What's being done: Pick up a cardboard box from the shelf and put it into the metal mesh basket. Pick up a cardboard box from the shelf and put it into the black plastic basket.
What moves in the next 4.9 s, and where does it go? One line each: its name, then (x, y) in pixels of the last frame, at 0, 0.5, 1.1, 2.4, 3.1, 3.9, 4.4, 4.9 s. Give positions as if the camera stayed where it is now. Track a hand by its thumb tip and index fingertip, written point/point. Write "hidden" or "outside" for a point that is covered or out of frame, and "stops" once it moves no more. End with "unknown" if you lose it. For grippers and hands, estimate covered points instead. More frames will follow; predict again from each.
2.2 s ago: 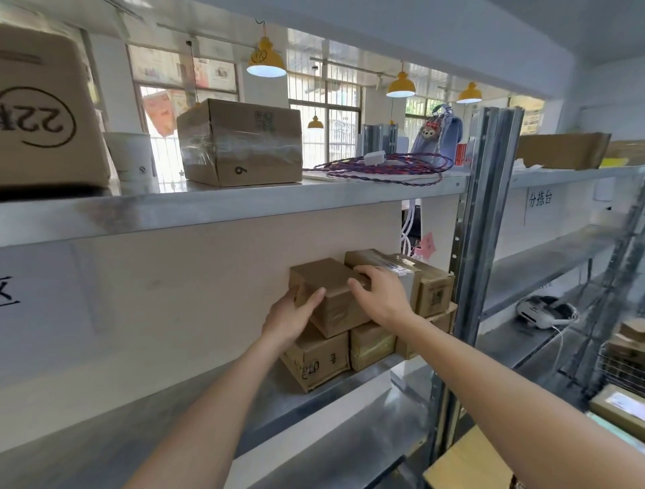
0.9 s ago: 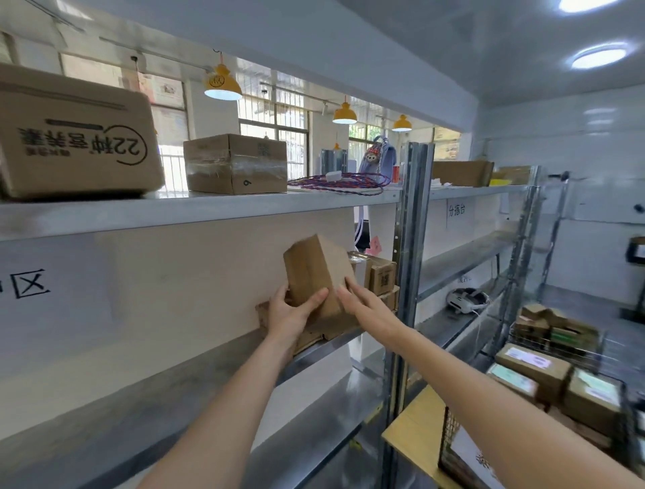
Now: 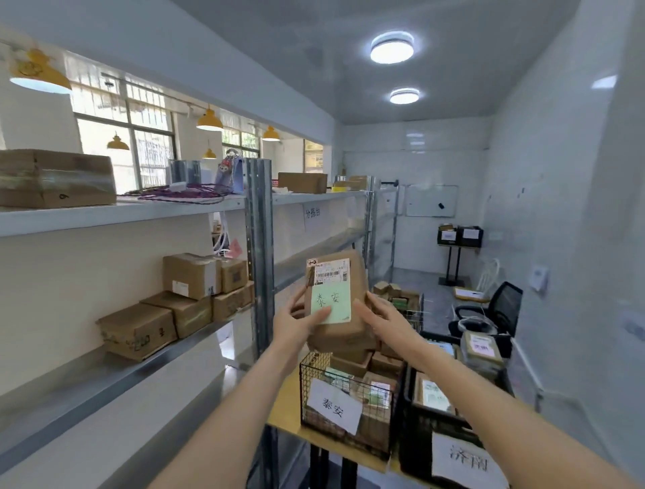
plain cardboard box with green note: (337, 300) (496, 317) (467, 298) (386, 353) (388, 355) (385, 361) stops
left hand: (332, 310)/(310, 285) (457, 310)/(439, 289) (438, 294)/(425, 280) (378, 357)/(374, 349) (385, 357)/(376, 354) (326, 293)/(312, 280) (238, 294)/(213, 279) (139, 319)/(109, 313)
right hand: (354, 299)/(364, 288) (493, 320)/(487, 304) (490, 308)/(492, 296) (399, 349)/(405, 341) (396, 352)/(405, 341) (346, 297)/(349, 280) (261, 292)/(257, 273) (171, 307)/(168, 293)

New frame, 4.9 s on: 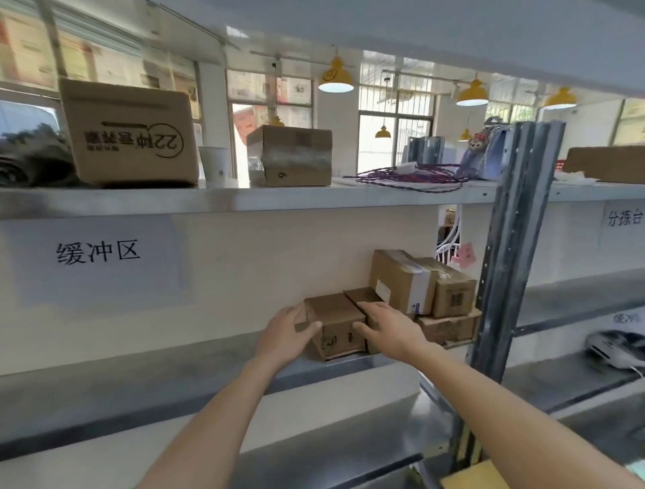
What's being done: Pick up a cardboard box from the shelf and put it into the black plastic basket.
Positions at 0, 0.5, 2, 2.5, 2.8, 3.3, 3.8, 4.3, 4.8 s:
printed cardboard box with pink note: (336, 325) (330, 324) (332, 338) (435, 385) (497, 397) outside outside hidden hidden
left hand: (319, 321)/(301, 302) (314, 310)/(313, 321) (291, 321)/(305, 311) (451, 401)/(401, 342) (453, 394)/(431, 326) outside/(582, 419) outside outside outside
right hand: (354, 320)/(358, 299) (332, 310)/(345, 298) (322, 361)/(362, 310) (510, 431)/(511, 358) (561, 443)/(566, 374) outside unknown

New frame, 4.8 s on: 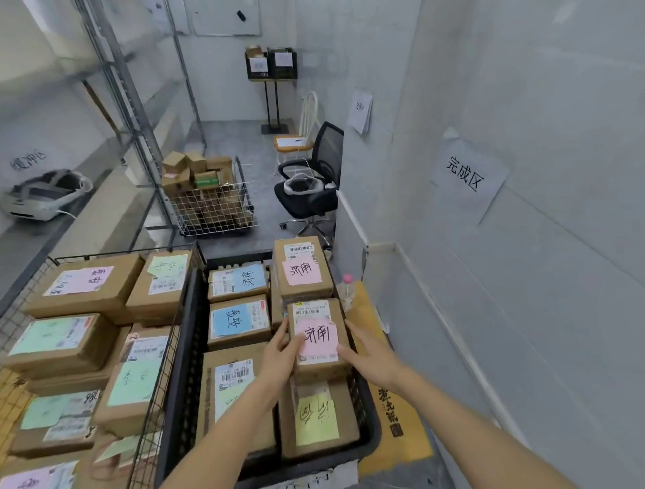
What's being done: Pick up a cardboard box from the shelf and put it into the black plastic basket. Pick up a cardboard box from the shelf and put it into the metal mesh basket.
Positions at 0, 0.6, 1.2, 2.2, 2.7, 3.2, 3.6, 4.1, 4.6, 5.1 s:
printed cardboard box with pink note: (319, 338) (318, 338) hidden hidden hidden hidden hidden hidden (308, 330) (308, 330)
left hand: (303, 338)/(287, 318) (290, 321)/(269, 297) outside unknown
right hand: (339, 344)/(339, 317) (328, 331)/(328, 307) outside unknown

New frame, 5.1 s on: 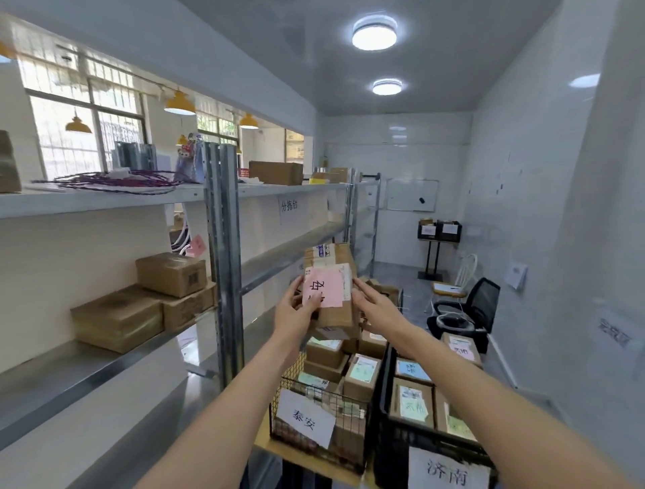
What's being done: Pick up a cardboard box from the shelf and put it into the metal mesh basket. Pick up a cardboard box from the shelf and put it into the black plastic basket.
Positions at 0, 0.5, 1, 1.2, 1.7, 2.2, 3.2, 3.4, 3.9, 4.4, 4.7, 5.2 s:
taped cardboard box with pink note: (330, 290) (345, 306) (331, 302) (328, 305) (319, 336) (319, 368) stops
left hand: (320, 295)/(305, 277) (342, 303)/(323, 287) (328, 299)/(312, 284) (325, 301)/(310, 282) (313, 320)/(306, 323) (312, 356)/(303, 345) (313, 373)/(321, 358) (314, 373)/(321, 357) (318, 373)/(321, 356) (308, 340)/(308, 323) (285, 308)/(279, 290) (197, 304)/(176, 284)
right hand: (350, 288)/(354, 274) (365, 306)/(363, 290) (337, 301)/(340, 286) (334, 301)/(335, 289) (330, 330)/(337, 319) (329, 363)/(337, 355) (340, 368)/(345, 357) (338, 368)/(346, 356) (341, 380)/(348, 357) (333, 349)/(339, 329) (310, 313)/(311, 293) (221, 302)/(217, 279)

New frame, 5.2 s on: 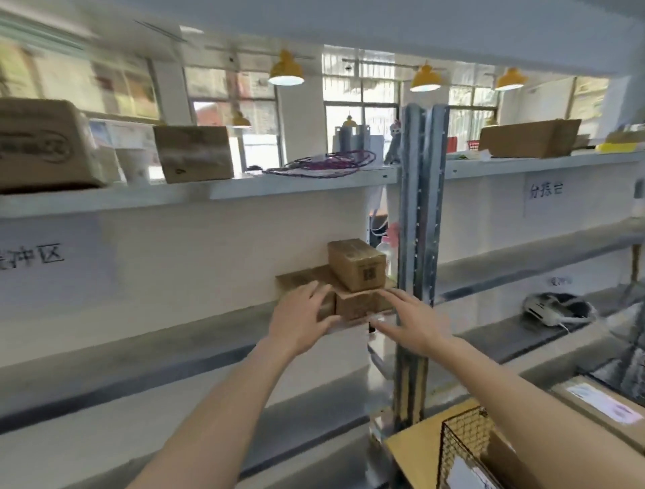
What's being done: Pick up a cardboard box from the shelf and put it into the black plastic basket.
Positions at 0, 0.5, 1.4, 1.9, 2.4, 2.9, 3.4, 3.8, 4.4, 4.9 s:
yellow-taped cardboard box with green note: (302, 286) (302, 286) (281, 291) (261, 283) (280, 271) (262, 307) (371, 386) outside outside outside
left hand: (340, 312)/(328, 280) (283, 299)/(268, 279) (270, 291)/(266, 289) (265, 292)/(246, 285) (247, 277)/(252, 257) (242, 341)/(255, 315) (351, 419)/(330, 365) (639, 476)/(579, 410) outside outside
right hand: (369, 318)/(375, 285) (302, 295)/(312, 275) (288, 293)/(298, 277) (278, 302)/(282, 274) (284, 293)/(301, 263) (303, 354)/(318, 297) (411, 421)/(451, 381) outside unknown

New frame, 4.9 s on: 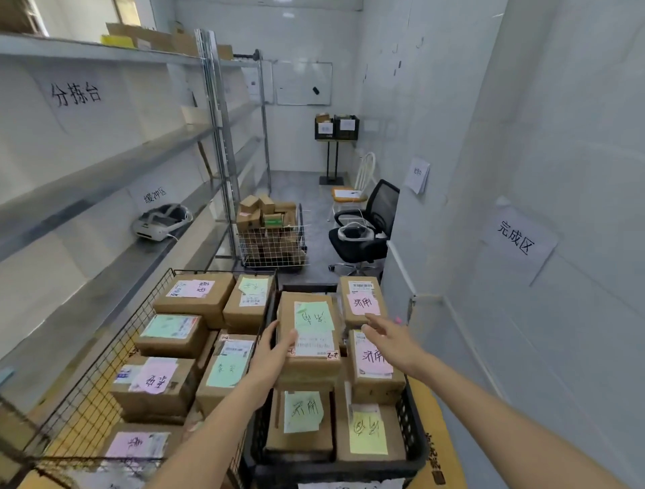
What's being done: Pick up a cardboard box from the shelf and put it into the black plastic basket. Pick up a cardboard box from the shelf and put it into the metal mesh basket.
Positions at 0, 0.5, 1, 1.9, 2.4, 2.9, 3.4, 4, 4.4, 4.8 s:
yellow-taped cardboard box with green note: (308, 336) (300, 294) (300, 282) (310, 287) (308, 287) (298, 288) hidden hidden hidden hidden
left hand: (295, 330)/(278, 320) (297, 299)/(266, 295) (298, 286)/(264, 287) (301, 291)/(281, 277) (295, 292)/(279, 273) (260, 285)/(240, 256) outside unknown
right hand: (362, 326)/(362, 315) (318, 309)/(331, 284) (315, 304)/(324, 267) (323, 303)/(327, 273) (324, 304)/(328, 268) (299, 288)/(301, 250) (49, 321)/(31, 255) unknown

